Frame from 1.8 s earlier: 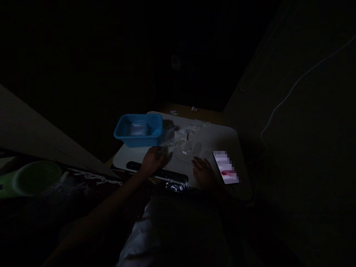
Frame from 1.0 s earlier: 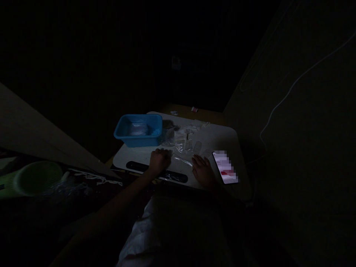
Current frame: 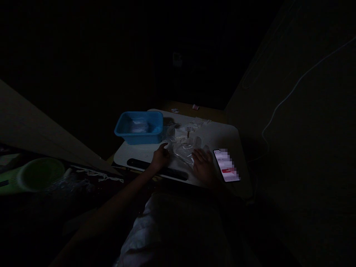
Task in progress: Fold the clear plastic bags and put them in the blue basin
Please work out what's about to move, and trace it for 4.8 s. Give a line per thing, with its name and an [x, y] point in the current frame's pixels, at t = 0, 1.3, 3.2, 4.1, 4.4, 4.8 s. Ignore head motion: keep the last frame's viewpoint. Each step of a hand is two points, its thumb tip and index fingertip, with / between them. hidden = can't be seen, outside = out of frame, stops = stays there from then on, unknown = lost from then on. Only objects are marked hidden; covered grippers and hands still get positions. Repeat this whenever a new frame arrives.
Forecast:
clear plastic glove: [182, 155] [183, 156] [191, 158] stops
left hand: [168, 154]/[168, 144] [175, 165]/[179, 155] [182, 165]/[182, 151] [184, 159]/[185, 150] [184, 159]/[185, 150] [184, 158]/[191, 151]
right hand: [194, 164]/[190, 155] [185, 160]/[183, 151] [212, 151]/[210, 148] [200, 160]/[198, 148] [197, 164]/[191, 154] [196, 165]/[189, 161]

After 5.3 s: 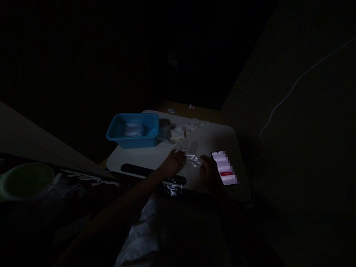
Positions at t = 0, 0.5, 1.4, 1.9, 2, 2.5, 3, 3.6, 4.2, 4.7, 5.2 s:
left hand: [183, 163]/[186, 158] [185, 164]/[187, 159] [186, 166]/[189, 155] [188, 167]/[189, 154] [190, 166]/[190, 154] [189, 166]/[194, 153] [189, 166]/[191, 159] [189, 167]/[192, 159] [189, 167]/[190, 163] [189, 167]/[190, 163] [180, 160]/[186, 156]
right hand: [201, 166]/[197, 157] [199, 166]/[196, 161] [202, 154]/[201, 155] [199, 156]/[197, 152] [199, 157]/[196, 152] [195, 163]/[189, 160] [202, 163]/[197, 151] [201, 163]/[195, 154] [204, 169]/[198, 159] [199, 165]/[194, 155] [200, 165]/[195, 156]

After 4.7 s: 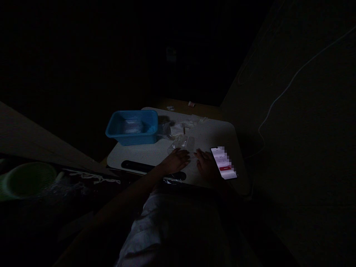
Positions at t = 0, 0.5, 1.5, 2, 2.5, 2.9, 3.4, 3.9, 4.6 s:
left hand: [188, 163]/[190, 159] [180, 156]/[186, 152] [181, 157]/[184, 152] [182, 157]/[183, 147] [179, 164]/[184, 158] [178, 167]/[182, 160] [179, 170]/[182, 157] [178, 186]/[186, 163] [180, 153]/[181, 144]
right hand: [199, 161]/[194, 151] [200, 161]/[195, 152] [195, 162]/[189, 157] [196, 162]/[189, 158] [200, 162]/[192, 156] [203, 166]/[195, 161] [204, 166]/[195, 157] stops

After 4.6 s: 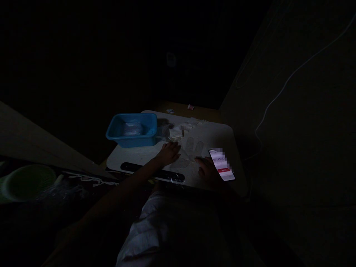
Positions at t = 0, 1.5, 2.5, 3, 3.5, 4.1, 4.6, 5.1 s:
left hand: [179, 155]/[180, 147] [176, 147]/[176, 142] [174, 166]/[182, 162] [175, 169]/[182, 163] [175, 168]/[182, 164] [176, 165]/[181, 164] [175, 163]/[178, 163] [174, 160]/[179, 159]
right hand: [201, 168]/[194, 159] [199, 167]/[193, 159] [202, 166]/[194, 156] [204, 168]/[196, 158] [206, 168]/[197, 158] [201, 169]/[196, 162] [201, 166]/[197, 165] [201, 164]/[197, 162]

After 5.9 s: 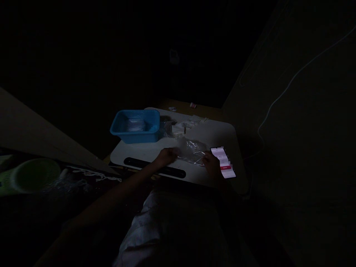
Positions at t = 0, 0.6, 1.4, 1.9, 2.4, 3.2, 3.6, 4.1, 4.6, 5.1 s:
left hand: [178, 156]/[177, 156] [176, 156]/[176, 158] [176, 152]/[174, 144] [185, 157]/[188, 153] [177, 158]/[181, 148] [174, 160]/[179, 157] [173, 159]/[177, 153] [176, 160]/[175, 152] [176, 162]/[175, 149] [172, 162]/[174, 148]

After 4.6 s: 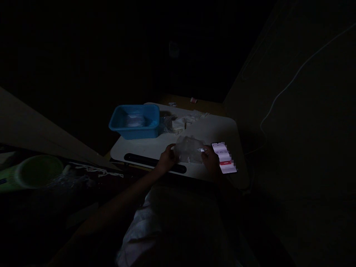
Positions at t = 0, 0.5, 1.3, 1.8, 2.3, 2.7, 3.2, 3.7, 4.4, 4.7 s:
left hand: [177, 158]/[176, 145] [173, 158]/[175, 144] [176, 155]/[173, 145] [172, 155]/[172, 143] [194, 163]/[193, 151] [186, 156]/[184, 146] [183, 156]/[181, 144] stops
right hand: [204, 153]/[202, 147] [204, 153]/[202, 146] [204, 153]/[203, 147] [204, 153]/[202, 147] [204, 153]/[203, 147] [203, 153]/[202, 146] [204, 152]/[203, 146] [206, 153]/[206, 147] [207, 156]/[206, 150] [208, 157]/[209, 150]

